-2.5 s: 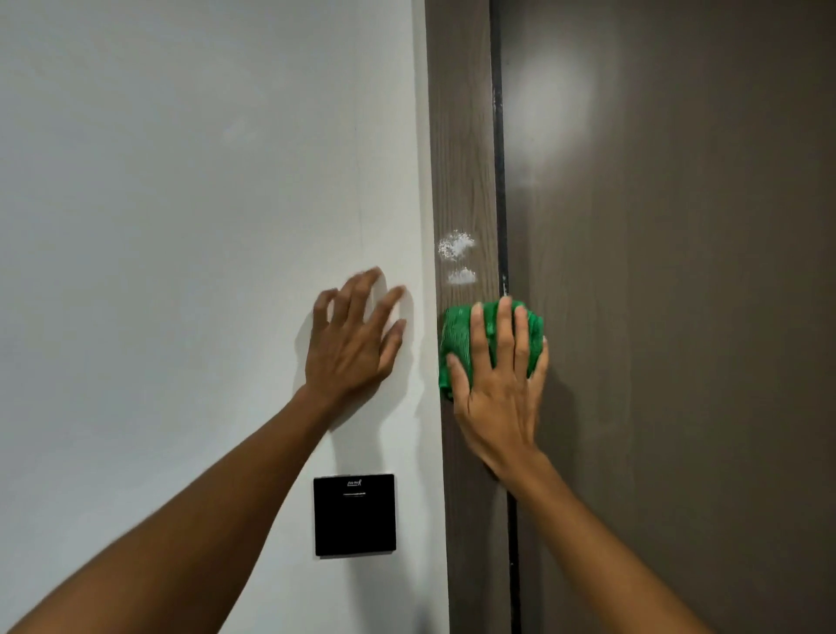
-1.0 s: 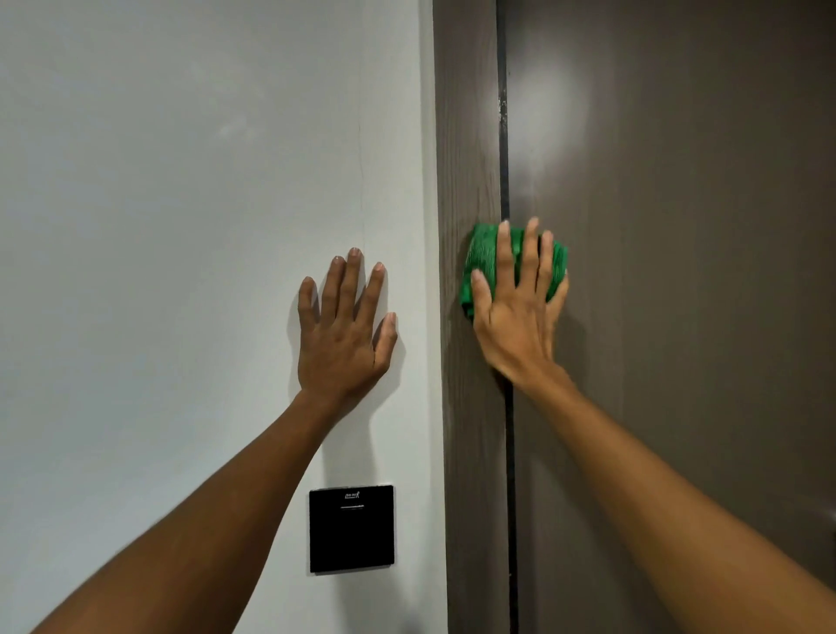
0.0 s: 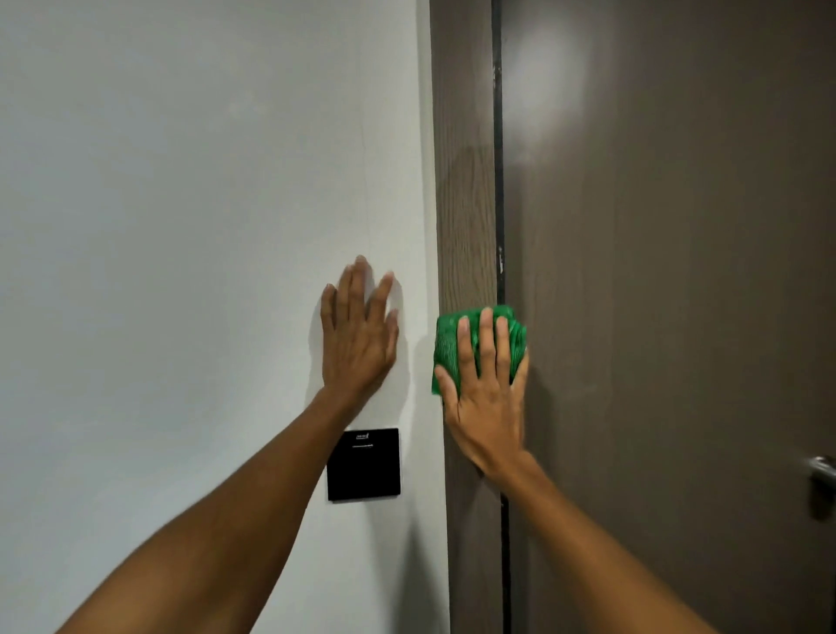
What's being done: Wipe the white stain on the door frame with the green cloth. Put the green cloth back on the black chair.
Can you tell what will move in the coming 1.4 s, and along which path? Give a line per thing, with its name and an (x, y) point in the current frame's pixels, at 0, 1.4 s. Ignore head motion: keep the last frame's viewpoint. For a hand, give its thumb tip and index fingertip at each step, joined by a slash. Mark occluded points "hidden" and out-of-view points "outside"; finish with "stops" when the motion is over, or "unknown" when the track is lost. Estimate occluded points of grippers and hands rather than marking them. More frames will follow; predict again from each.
green cloth: (479, 350) outside
left hand: (392, 316)/(383, 278) outside
right hand: (442, 371)/(468, 321) outside

